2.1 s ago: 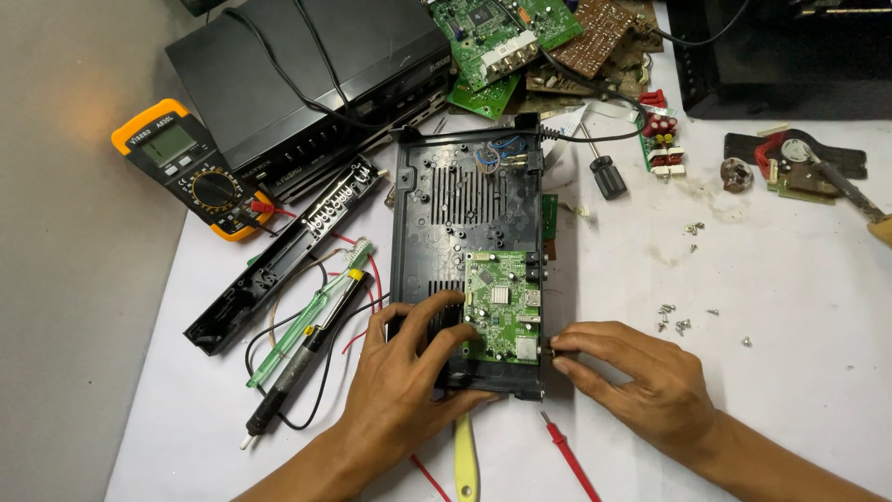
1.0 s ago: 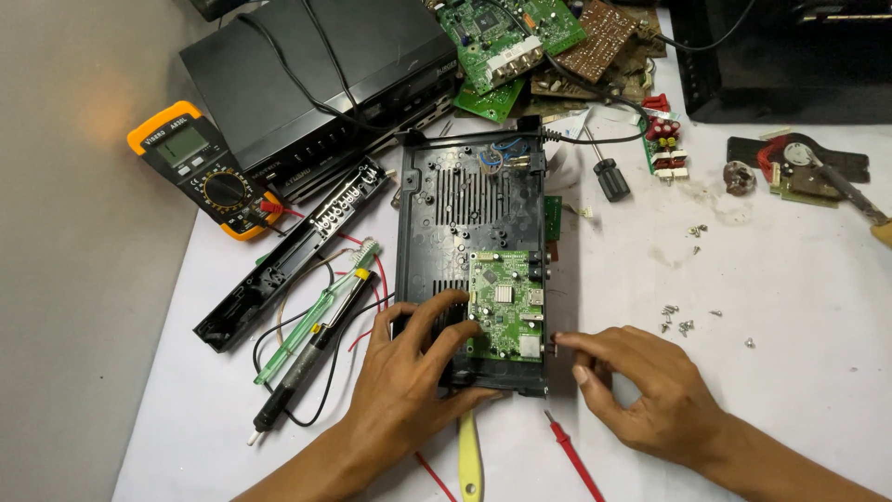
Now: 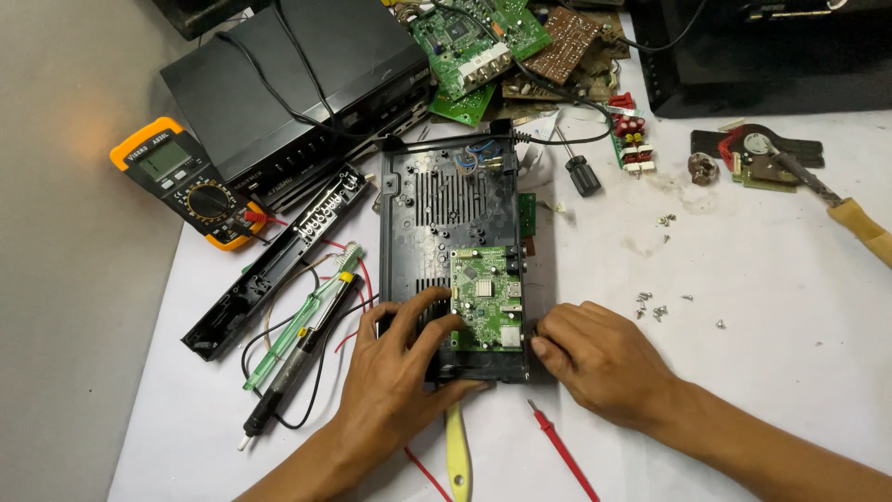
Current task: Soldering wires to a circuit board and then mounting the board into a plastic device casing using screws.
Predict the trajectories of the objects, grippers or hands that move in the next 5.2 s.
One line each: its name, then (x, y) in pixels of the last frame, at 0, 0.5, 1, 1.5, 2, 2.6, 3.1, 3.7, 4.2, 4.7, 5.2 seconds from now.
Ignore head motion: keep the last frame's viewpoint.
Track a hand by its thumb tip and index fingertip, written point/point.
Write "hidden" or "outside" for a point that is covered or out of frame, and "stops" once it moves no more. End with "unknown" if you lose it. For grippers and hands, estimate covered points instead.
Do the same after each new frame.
right hand: (537, 342)/(551, 348) (534, 345)/(560, 353) (532, 341)/(555, 350) (537, 339)/(544, 335) (539, 340)/(535, 317) (541, 346)/(536, 321) (538, 345)/(536, 324) (535, 342)/(556, 351) (536, 344)/(553, 347) (545, 337)/(547, 341) (557, 332)/(542, 313)

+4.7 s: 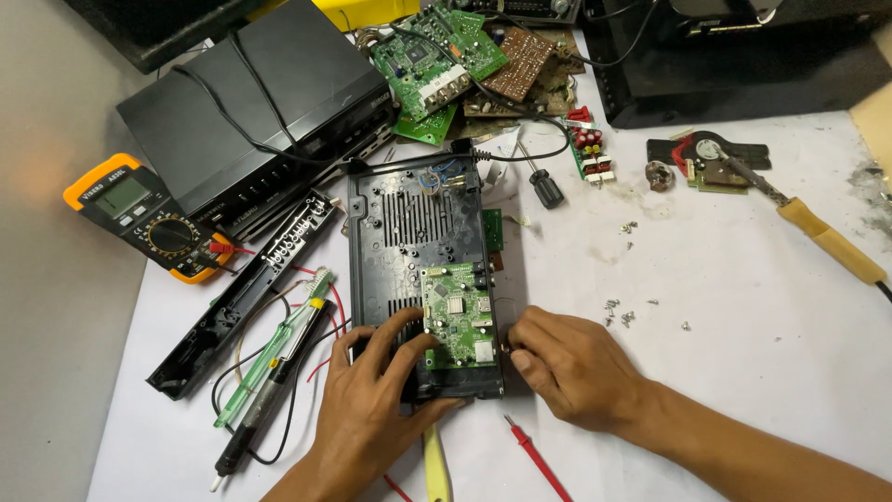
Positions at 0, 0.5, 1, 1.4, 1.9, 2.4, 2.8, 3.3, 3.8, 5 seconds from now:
right hand: (515, 353)/(519, 355) (527, 346)/(512, 328) (523, 349)/(510, 327) (527, 352)/(510, 330) (529, 340)/(543, 364) (531, 362)/(512, 339) (527, 346)/(552, 370) (507, 362)/(508, 340) (509, 359)/(507, 354) (507, 348)/(502, 302)

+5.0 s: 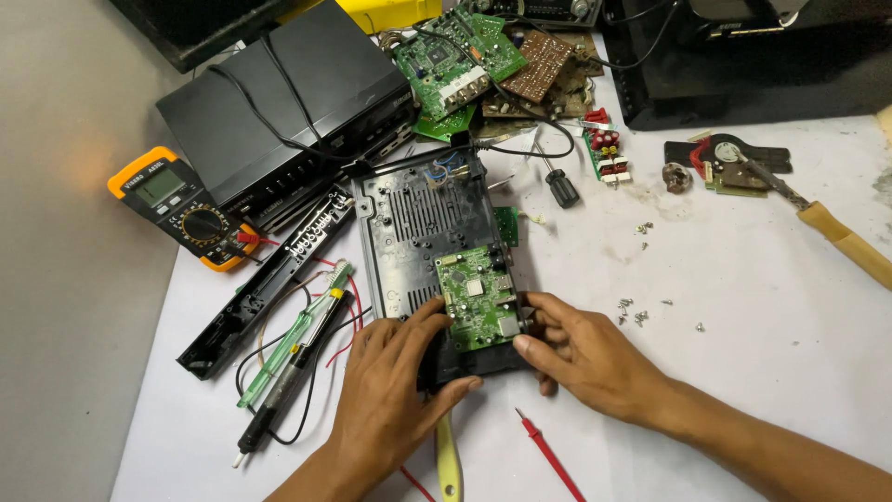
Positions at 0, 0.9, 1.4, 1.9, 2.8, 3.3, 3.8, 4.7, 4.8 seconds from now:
black plastic device casing: (443, 268) (460, 273) (460, 272) (460, 273) (472, 272) (478, 267) stops
small green circuit board: (479, 297) (507, 293) (507, 292) (507, 291) (521, 282) stops
left hand: (480, 380)/(448, 322) (499, 394)/(485, 330) (500, 390)/(482, 327) (498, 394)/(484, 326) (519, 389)/(500, 317) (526, 386)/(507, 314) stops
right hand: (519, 342)/(516, 298) (563, 322)/(540, 291) (563, 316)/(542, 297) (668, 263)/(656, 249) (676, 314)/(669, 310) (631, 337)/(626, 316) (551, 325)/(539, 323) (550, 336)/(531, 326) (555, 332)/(534, 322)

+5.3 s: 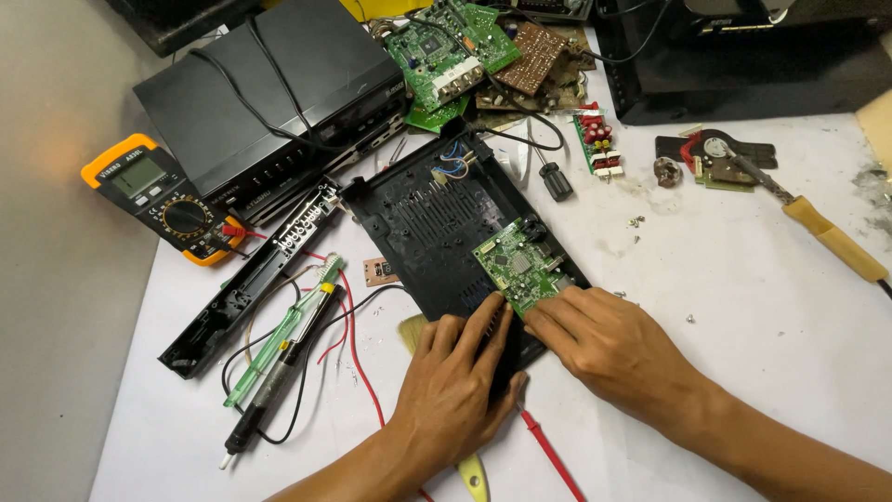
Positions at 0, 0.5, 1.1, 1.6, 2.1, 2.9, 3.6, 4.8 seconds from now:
stubby black-handled screwdriver: (553, 179) (553, 179) (553, 179) (553, 179) (553, 179) (553, 179) (553, 179) (546, 290)
left hand: (526, 374)/(506, 309) (524, 374)/(507, 309) (525, 373)/(507, 306) (525, 375)/(508, 309) (528, 382)/(507, 309) (528, 381)/(509, 310) (492, 359)/(488, 353) (503, 365)/(504, 325)
right hand: (545, 317)/(529, 312) (547, 313)/(526, 306) (516, 319)/(545, 321) (526, 320)/(542, 320) (541, 318)/(533, 315) (519, 319)/(546, 325) (630, 240)/(615, 250) (537, 301)/(535, 265)

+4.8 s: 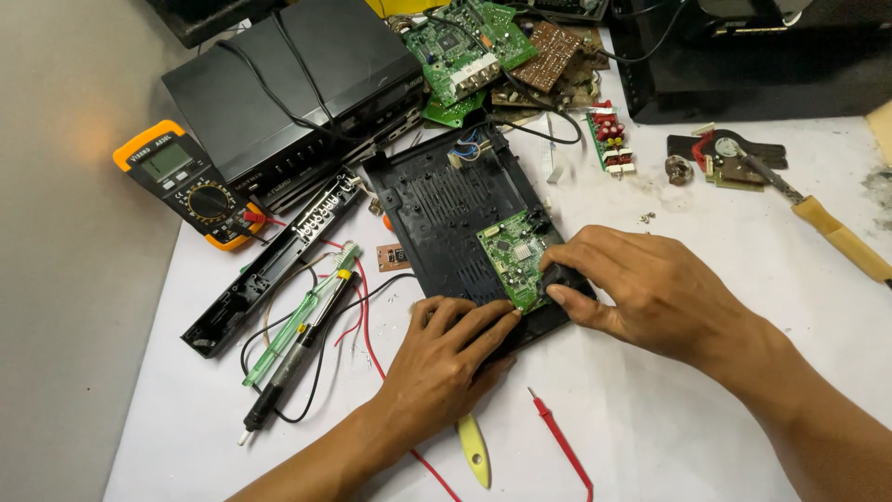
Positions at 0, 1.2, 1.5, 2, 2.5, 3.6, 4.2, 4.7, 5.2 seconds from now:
right hand: (551, 290)/(550, 255) (531, 310)/(568, 292) (543, 323)/(528, 265) (544, 328)/(539, 301) (526, 326)/(553, 303) (527, 333)/(552, 313) (518, 321)/(561, 305) (520, 325)/(557, 305) (529, 342)/(543, 301)

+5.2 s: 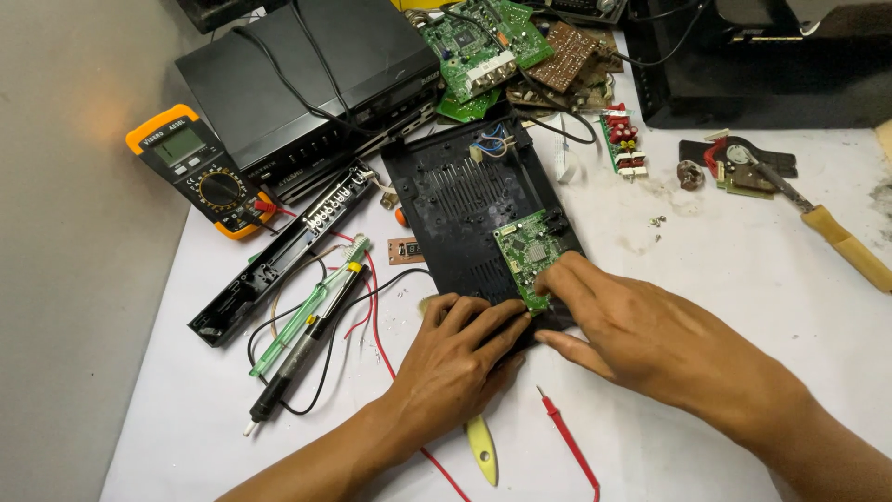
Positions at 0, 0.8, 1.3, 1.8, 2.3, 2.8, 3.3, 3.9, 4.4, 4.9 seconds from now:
black plastic device casing: (492, 231) (494, 234) (494, 235) (501, 239) (500, 246) (526, 239) (531, 300) (508, 272) (478, 217) (495, 234)
small green circuit board: (538, 258) (541, 260) (540, 264) (546, 263) (549, 266) (580, 249) (603, 281) (558, 231) (508, 163) (529, 183)
stubby black-handled screwdriver: hidden hidden (620, 280) (639, 260) (623, 295) (676, 268) (708, 277) (763, 239) (679, 285) (693, 308)
left hand: (523, 352)/(531, 316) (524, 351)/(528, 317) (523, 356)/(532, 318) (526, 356)/(534, 320) (523, 363)/(539, 327) (428, 295)/(414, 250) (367, 230)/(418, 242) (412, 254)/(417, 245) (383, 240)/(385, 242) (400, 251)/(404, 240)
right hand: (541, 341)/(557, 300) (533, 334)/(575, 305) (581, 309)/(590, 261) (631, 273)/(613, 270) (597, 297)/(599, 278) (643, 263)/(641, 254) (671, 284)/(654, 254) (716, 215)/(709, 208) (645, 296)/(633, 275) (660, 316)/(658, 310)

